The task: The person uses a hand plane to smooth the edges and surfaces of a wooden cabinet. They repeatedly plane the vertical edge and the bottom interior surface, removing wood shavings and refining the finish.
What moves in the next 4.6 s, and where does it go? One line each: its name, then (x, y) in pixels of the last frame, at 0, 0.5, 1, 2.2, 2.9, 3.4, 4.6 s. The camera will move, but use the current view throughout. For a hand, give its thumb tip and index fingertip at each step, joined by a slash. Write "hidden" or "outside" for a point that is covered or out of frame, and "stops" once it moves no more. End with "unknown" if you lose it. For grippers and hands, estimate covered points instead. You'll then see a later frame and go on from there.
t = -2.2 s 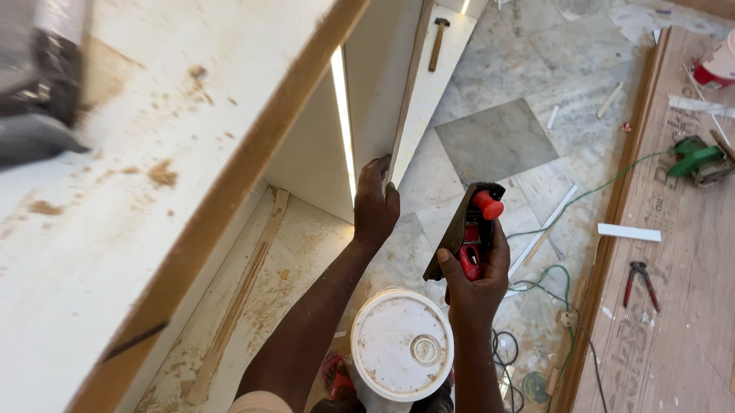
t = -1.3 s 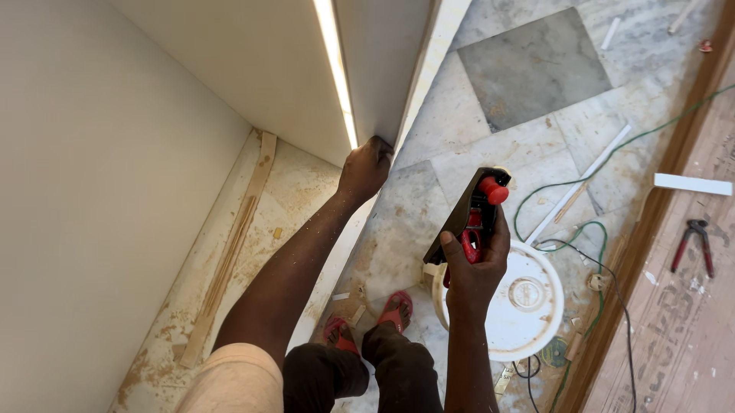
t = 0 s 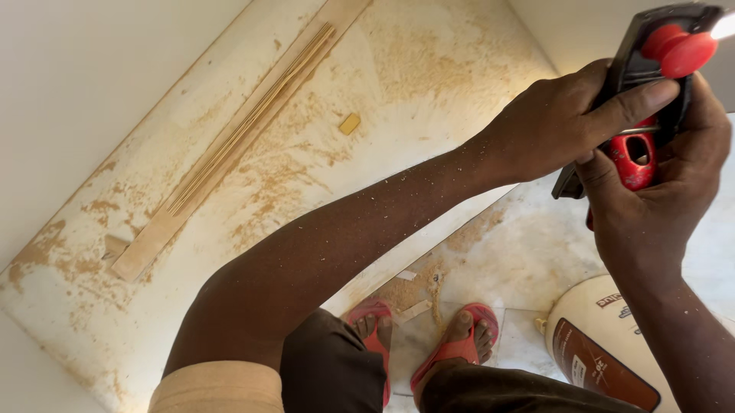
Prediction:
black hand plane with red knob: (635, 115) (594, 158) (510, 172) (346, 203) (425, 174) (495, 161) (323, 269)
left hand: (658, 98)/(634, 95) (430, 260)/(441, 208) (401, 219)/(387, 163) (312, 225)/(278, 188) (430, 277)/(432, 229) (384, 192)/(345, 149) (328, 291)/(291, 261)
right hand: (579, 157)/(672, 97) (558, 186)/(622, 123) (494, 199)/(528, 139) (342, 207)/(349, 180) (426, 162)/(421, 153) (505, 151)/(499, 120) (303, 276)/(315, 239)

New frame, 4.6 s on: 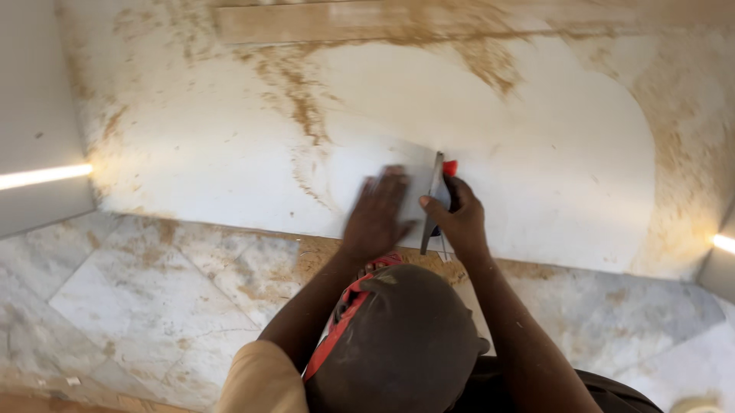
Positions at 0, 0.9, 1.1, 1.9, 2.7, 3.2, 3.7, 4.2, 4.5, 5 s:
black hand plane with red knob: (438, 201) (516, 168) (463, 154) (548, 189) (675, 285) (656, 336) (707, 321) (688, 282) outside outside
left hand: (412, 224)/(398, 180) (492, 162)/(500, 110) (443, 149)/(437, 99) (529, 123)/(520, 62) (590, 267)/(643, 243) (631, 167)/(624, 108) (601, 201)/(653, 158) (618, 228)/(679, 200) (590, 216)/(645, 208) outside
right hand: (424, 194)/(442, 174) (515, 156)/(514, 152) (457, 141)/(469, 129) (549, 175)/(556, 169) (701, 280)/(677, 271) (673, 330)/(666, 314) (704, 317)/(720, 309) (684, 268)/(710, 282) outside outside

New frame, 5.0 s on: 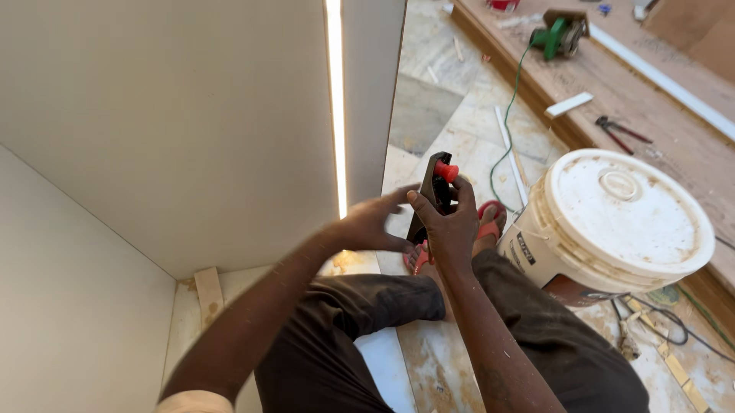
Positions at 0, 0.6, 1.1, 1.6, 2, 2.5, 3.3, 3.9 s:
black hand plane with red knob: (434, 200) (422, 134) (432, 21) (398, 7) (407, 81) (401, 49) outside (396, 9)
left hand: (408, 252)/(413, 192) (413, 194)/(422, 149) (422, 118)/(423, 6) (402, 82)/(394, 1) (401, 114)/(401, 79) (408, 95)/(398, 46) outside (406, 75)/(401, 4)
right hand: (410, 195)/(441, 177) (398, 165)/(445, 111) (411, 54)/outside (382, 36)/outside (385, 98)/(410, 55) (389, 80)/(403, 37) outside (385, 36)/outside

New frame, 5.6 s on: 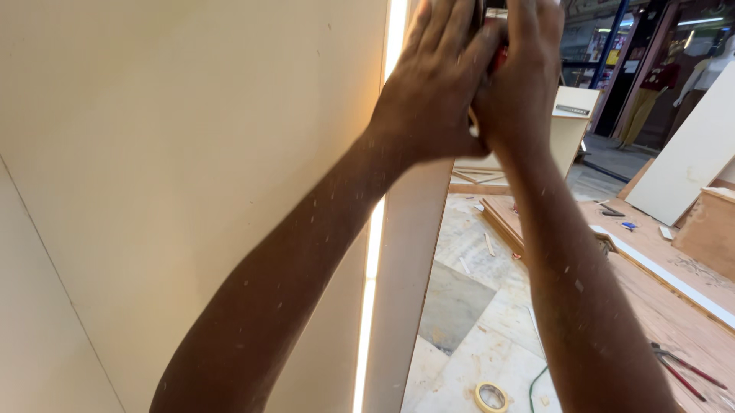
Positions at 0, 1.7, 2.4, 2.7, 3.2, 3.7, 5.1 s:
black hand plane with red knob: (496, 29) hidden (422, 297) (472, 153) outside (506, 38) (477, 112)
right hand: (480, 50)/outside (486, 18)/outside (413, 313)/(428, 282) (460, 174)/(484, 125) outside (486, 57)/outside (464, 136)/(491, 75)

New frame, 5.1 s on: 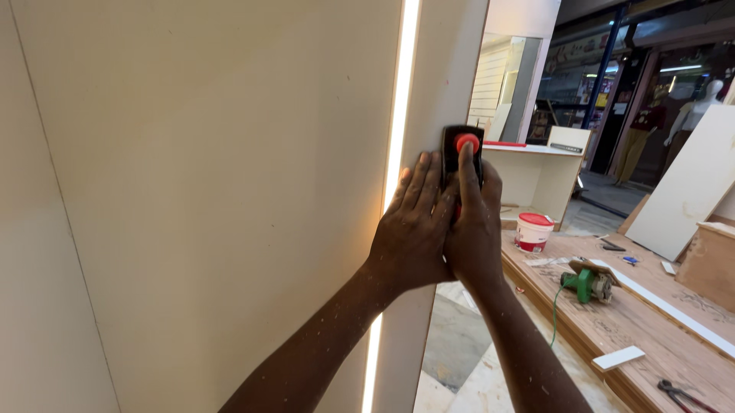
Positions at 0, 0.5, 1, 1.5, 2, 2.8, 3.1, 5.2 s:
black hand plane with red knob: (461, 174) outside (480, 115) (423, 404) (449, 278) outside hidden hidden
left hand: (472, 259)/(453, 171) (501, 106)/outside (479, 181)/(472, 112) outside/(415, 391) (454, 336)/(441, 279) (504, 84)/outside (491, 145)/(484, 60) (519, 64)/outside
right hand: (450, 194)/(470, 145) (481, 12)/outside (470, 137)/(487, 93) (415, 408)/(423, 379) (440, 302)/(456, 261) outside (480, 63)/(495, 21) outside

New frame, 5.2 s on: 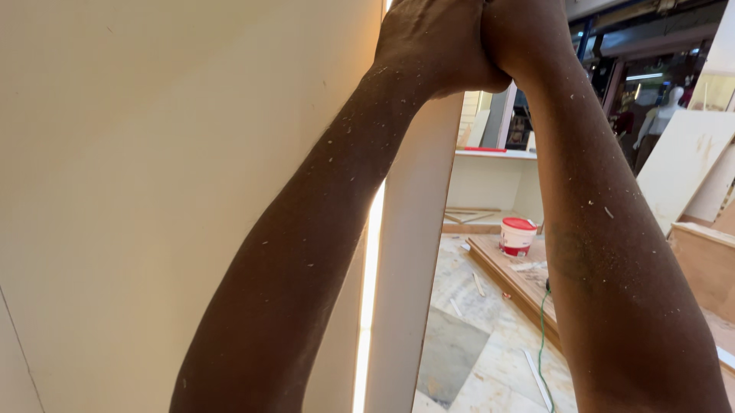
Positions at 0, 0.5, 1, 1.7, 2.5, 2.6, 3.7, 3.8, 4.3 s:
black hand plane with red knob: hidden (431, 338) outside outside (440, 232) (447, 185) (432, 266) (444, 197) outside
left hand: (491, 98)/(479, 12) (438, 401)/(421, 342) outside outside (461, 331)/(434, 221) (470, 290)/(442, 171) (449, 350)/(426, 257) (463, 298)/(440, 194) (496, 91)/outside
right hand: (471, 16)/outside (426, 355)/(436, 317) outside outside (432, 254)/(453, 194) (439, 206)/(464, 141) (425, 280)/(440, 233) (437, 216)/(458, 163) outside

